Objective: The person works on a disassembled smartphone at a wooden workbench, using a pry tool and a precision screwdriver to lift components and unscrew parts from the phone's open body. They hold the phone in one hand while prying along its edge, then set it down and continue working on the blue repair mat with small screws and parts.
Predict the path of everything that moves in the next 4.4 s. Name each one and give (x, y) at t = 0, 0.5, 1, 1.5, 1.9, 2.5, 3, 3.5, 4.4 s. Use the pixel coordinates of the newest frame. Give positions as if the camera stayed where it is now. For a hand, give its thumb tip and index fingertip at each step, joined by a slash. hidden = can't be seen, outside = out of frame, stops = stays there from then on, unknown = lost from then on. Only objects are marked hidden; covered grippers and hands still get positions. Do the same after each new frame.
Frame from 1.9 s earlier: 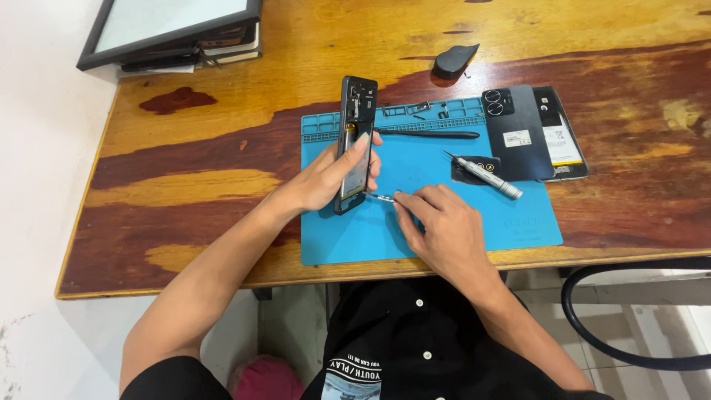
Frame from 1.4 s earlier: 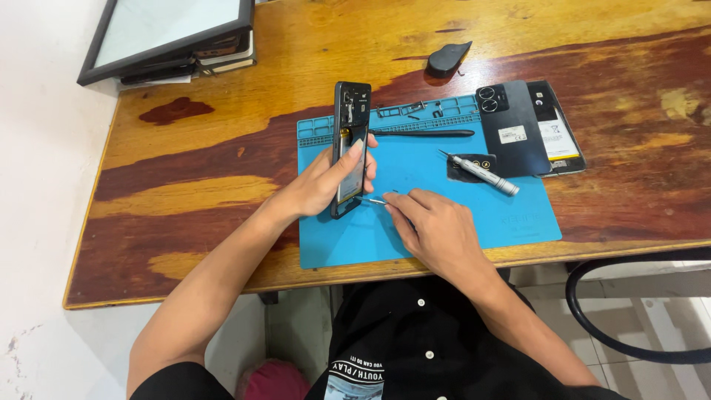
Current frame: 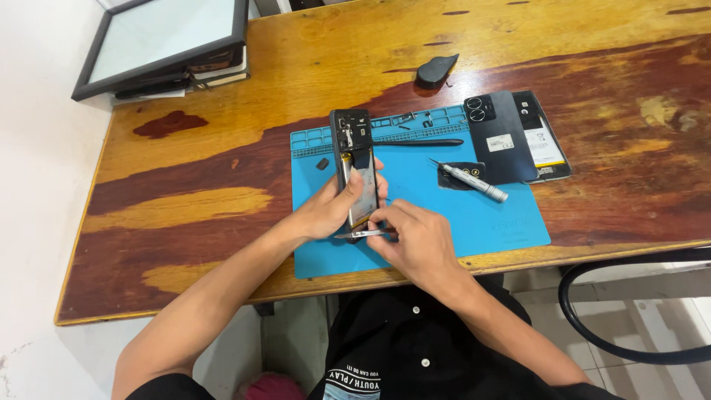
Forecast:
thin metal pry tool: (383, 232) (389, 231) (389, 233) (396, 228) (397, 230) (400, 232) (393, 234) stops
left hand: (350, 173)/(381, 168) (358, 186)/(378, 164) (364, 195)/(383, 166) (377, 188)/(392, 165) (378, 184)/(393, 165) (370, 187)/(389, 165) (368, 195)/(387, 165) (367, 206)/(385, 167) (368, 202)/(387, 166)
right hand: (369, 234)/(375, 221) (373, 232)/(382, 219) (375, 234)/(384, 222) (379, 229)/(390, 219) (380, 228)/(389, 219) (380, 227)/(387, 215) (378, 234)/(382, 220) (372, 237)/(382, 226) (378, 233)/(382, 220)

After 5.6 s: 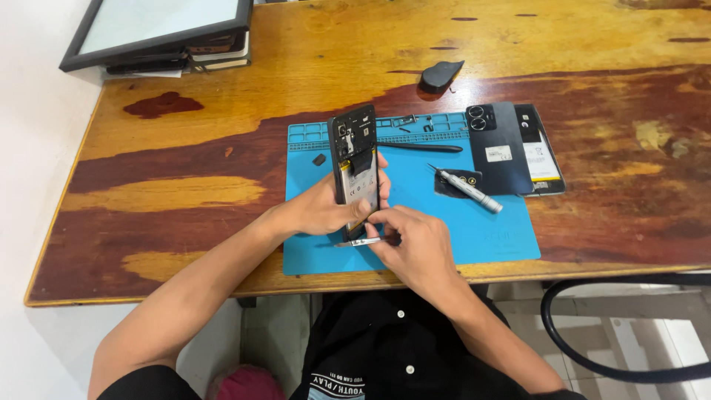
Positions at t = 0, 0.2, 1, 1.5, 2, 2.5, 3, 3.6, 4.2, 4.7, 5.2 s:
opened black smartphone with exposed battery: (355, 169) (356, 169) (370, 166) (338, 144) (325, 144) (325, 147) (334, 152) (347, 160) (331, 149) (330, 151) (334, 155)
thin metal pry tool: (386, 239) (385, 244) (385, 234) (408, 207) (402, 213) (399, 212) (409, 214) (391, 222) stops
left hand: (367, 211)/(387, 166) (370, 212)/(388, 169) (374, 178)/(399, 166) (316, 112)/(368, 130) (291, 111)/(354, 125) (288, 112)/(345, 129) (306, 116)/(355, 137) (331, 135)/(375, 145) (328, 133)/(359, 137) (328, 135)/(361, 139) (331, 137)/(362, 144)
right hand: (367, 232)/(370, 217) (373, 251)/(370, 220) (375, 228)/(377, 215) (395, 208)/(396, 192) (390, 214)/(386, 195) (390, 212)/(386, 192) (393, 212)/(394, 196) (376, 232)/(382, 219) (385, 221)/(381, 206) stops

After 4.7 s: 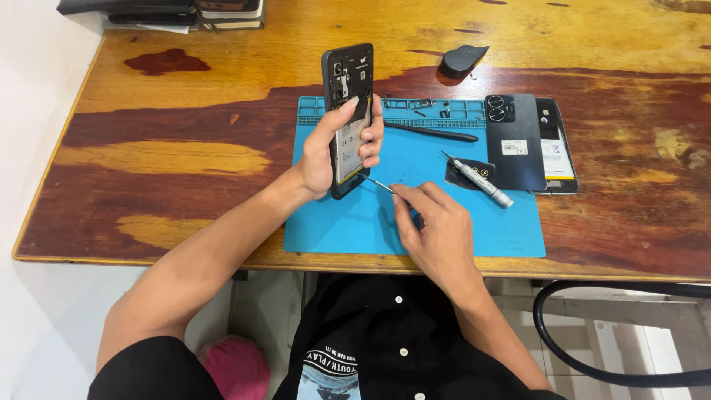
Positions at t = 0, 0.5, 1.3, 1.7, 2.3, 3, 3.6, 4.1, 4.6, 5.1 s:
opened black smartphone with exposed battery: (348, 120) (351, 125) (349, 136) (352, 139) (362, 154) (339, 125) (348, 129) (338, 123) (343, 127) (348, 134)
thin metal pry tool: (403, 199) (405, 198) (401, 203) (411, 201) (395, 216) (416, 201) (403, 205) (398, 208) stops
left hand: (348, 101)/(380, 110) (350, 104)/(381, 117) (354, 115)/(376, 130) (349, 110)/(381, 131) (358, 123)/(394, 146) (333, 95)/(365, 112) (331, 93)/(380, 116) (319, 95)/(372, 108) (339, 107)/(375, 117) (345, 105)/(375, 124)
right hand: (395, 201)/(393, 185) (393, 200)/(393, 185) (386, 204)/(386, 193) (388, 204)/(394, 186) (381, 220)/(382, 204) (406, 200)/(405, 192) (391, 204)/(389, 188) (385, 209)/(384, 196) (380, 211)/(381, 199) (379, 213)/(380, 203)

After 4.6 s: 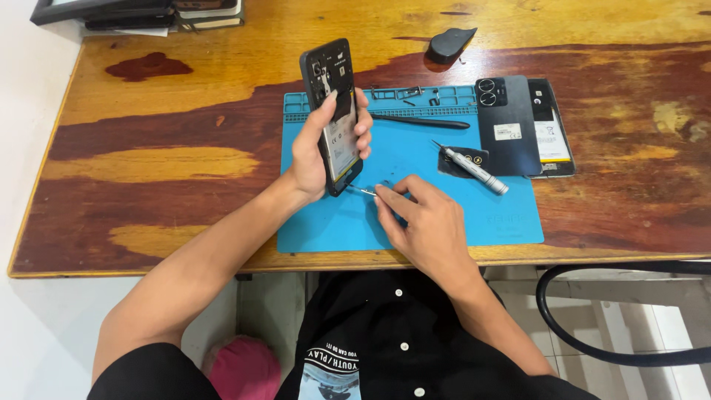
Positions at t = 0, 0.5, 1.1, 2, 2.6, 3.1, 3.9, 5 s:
opened black smartphone with exposed battery: (332, 117) (338, 123) (340, 126) (343, 125) (340, 124) (341, 124) (344, 127) (347, 129)
thin metal pry tool: (392, 200) (392, 199) (392, 201) (495, 175) (496, 185) (502, 190) stops
silver precision screwdriver: (475, 170) (475, 170) (475, 170) (475, 170) (471, 179) (465, 185) (402, 211) (405, 205)
left hand: (326, 95)/(365, 104) (333, 93)/(366, 111) (337, 96)/(370, 114) (343, 95)/(370, 114) (335, 90)/(368, 111) (336, 92)/(369, 112) (330, 93)/(374, 115) (337, 97)/(379, 118)
right hand: (377, 201)/(377, 188) (376, 203)/(376, 193) (378, 203)/(373, 193) (487, 160)/(490, 151) (458, 181)/(469, 166) (444, 191)/(468, 176) (385, 213)/(390, 197) (394, 212)/(400, 196)

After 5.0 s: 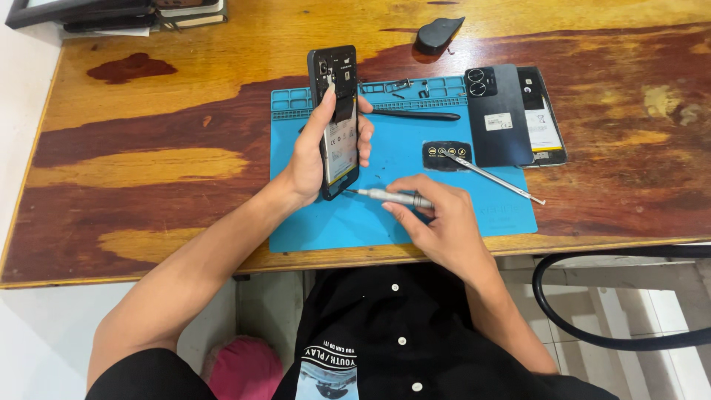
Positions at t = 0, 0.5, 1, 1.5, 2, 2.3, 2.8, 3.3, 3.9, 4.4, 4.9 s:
opened black smartphone with exposed battery: (336, 122) (335, 121) (333, 120) (331, 120) (329, 121) (346, 135) (346, 131) (347, 129) (328, 116) (330, 117) (325, 112)
silver precision screwdriver: (397, 198) (396, 196) (398, 195) (399, 195) (402, 189) (403, 243) (385, 248) (373, 248) (393, 216) (414, 202) (396, 207)
left hand: (323, 89)/(368, 109) (324, 88)/(366, 108) (322, 85)/(366, 107) (320, 86)/(364, 107) (308, 82)/(360, 104) (326, 95)/(376, 119) (328, 96)/(375, 117) (330, 93)/(375, 115) (311, 79)/(356, 96) (308, 78)/(364, 98) (286, 76)/(367, 92)
right hand: (386, 206)/(392, 188) (385, 204)/(400, 171) (390, 208)/(402, 172) (388, 204)/(396, 183) (399, 194)/(408, 183) (375, 215)/(413, 210) (364, 207)/(388, 210) (363, 207)/(378, 209) (389, 183)/(403, 188) (402, 189)/(431, 198) (388, 218)/(419, 203)

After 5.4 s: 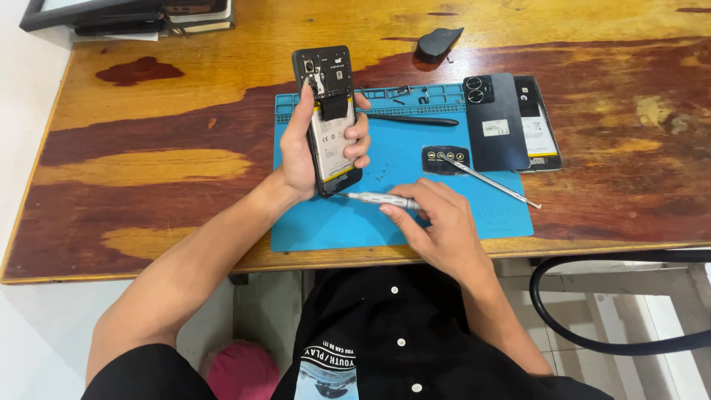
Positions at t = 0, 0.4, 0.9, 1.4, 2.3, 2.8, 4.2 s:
silver precision screwdriver: (383, 200) (380, 210) (377, 216) (379, 214) (375, 212) (373, 202) (388, 202)
left hand: (300, 83)/(367, 105) (282, 85)/(366, 105) (275, 85)/(369, 94) (285, 87)/(367, 102) (314, 99)/(365, 105) (322, 90)/(361, 105) (332, 90)/(352, 106)
right hand: (384, 209)/(390, 195) (379, 220)/(388, 201) (374, 223)/(382, 203) (376, 219)/(386, 202) (368, 220)/(378, 207) (370, 212)/(369, 194) (380, 212)/(391, 190)

